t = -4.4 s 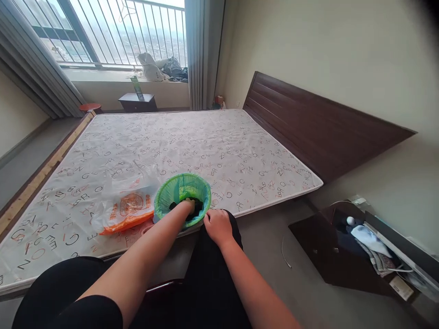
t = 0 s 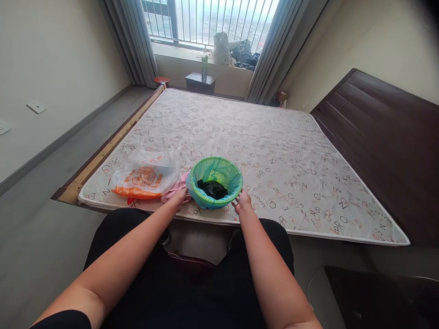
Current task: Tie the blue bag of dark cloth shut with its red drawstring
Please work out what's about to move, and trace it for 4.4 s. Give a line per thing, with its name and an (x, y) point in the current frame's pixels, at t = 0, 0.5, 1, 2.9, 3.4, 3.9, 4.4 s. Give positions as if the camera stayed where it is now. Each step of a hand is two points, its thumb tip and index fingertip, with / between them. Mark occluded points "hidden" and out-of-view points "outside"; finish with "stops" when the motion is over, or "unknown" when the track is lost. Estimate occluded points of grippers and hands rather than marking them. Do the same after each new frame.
blue drawstring bag of dark cloth: (214, 184) (213, 182) (214, 180) (231, 182) (226, 177) (225, 176) (221, 186)
green plastic basket: (215, 184) (214, 182) (215, 181) (225, 185) (219, 181) (219, 179) (216, 188)
left hand: (191, 187)/(191, 188) (199, 192)/(198, 193) unknown
right hand: (240, 188)/(237, 188) (232, 190)/(232, 191) (241, 182)/(242, 182) (246, 172)/(246, 172) (235, 172)/(231, 171) (227, 174)/(221, 173) (210, 184)/(206, 183)

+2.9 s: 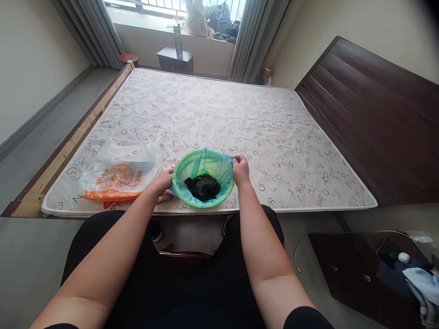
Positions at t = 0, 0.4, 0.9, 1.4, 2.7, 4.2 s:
blue drawstring bag of dark cloth: (204, 179) (198, 176) (197, 174) (187, 187) (200, 171) (203, 158)
green plastic basket: (204, 180) (196, 177) (195, 175) (192, 185) (196, 172) (196, 172)
left hand: (182, 175)/(180, 172) (176, 169)/(175, 169) (172, 169)/(170, 168) (173, 171)/(167, 168) unknown
right hand: (232, 159)/(233, 158) (220, 161)/(215, 160) (212, 164)/(205, 163) (193, 177)/(189, 176) (243, 156)/(240, 156) (253, 128)/(258, 108)

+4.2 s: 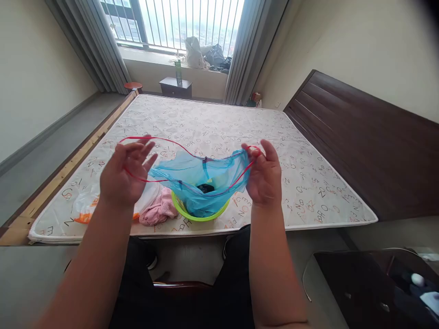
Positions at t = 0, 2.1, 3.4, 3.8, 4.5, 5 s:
blue drawstring bag of dark cloth: (202, 181) (195, 200) (197, 187) (193, 195) (195, 203) (182, 197)
left hand: (129, 140)/(147, 146) (165, 170)/(166, 187) (116, 148)/(131, 148) (163, 162)/(168, 153) (199, 187)/(202, 182) (217, 202)/(217, 201)
right hand: (247, 154)/(251, 136) (205, 198)/(198, 186) (267, 158)/(258, 165) (229, 165)/(225, 170) (219, 166)/(223, 168) (212, 166)/(213, 174)

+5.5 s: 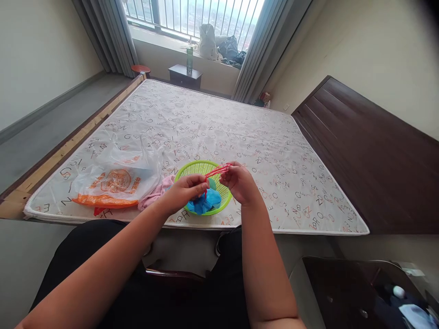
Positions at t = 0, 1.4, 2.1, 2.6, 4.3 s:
blue drawstring bag of dark cloth: (204, 200) (200, 198) (204, 194) (204, 188) (190, 176)
left hand: (211, 184)/(207, 189) (199, 182)/(196, 180) (198, 176)/(197, 178) (174, 165)/(172, 166) (194, 144)/(193, 137)
right hand: (227, 166)/(230, 168) (202, 186)/(200, 183) (222, 164)/(224, 175) (252, 164)/(251, 175) (220, 160)/(216, 153)

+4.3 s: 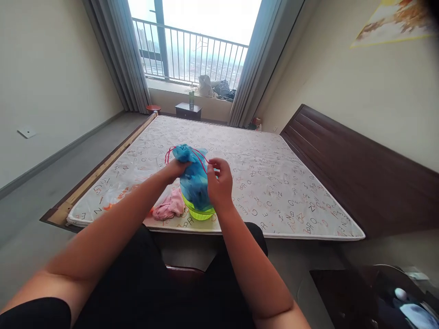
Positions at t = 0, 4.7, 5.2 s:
blue drawstring bag of dark cloth: (194, 178) (102, 186) (102, 186)
green plastic basket: (201, 207) (213, 217) (209, 212)
pink cloth: (169, 206) (207, 215) (205, 211)
left hand: (197, 160)/(196, 156) (195, 213)/(196, 205) (193, 209)/(192, 200)
right hand: (209, 166)/(207, 163) (209, 202)/(209, 202) unknown

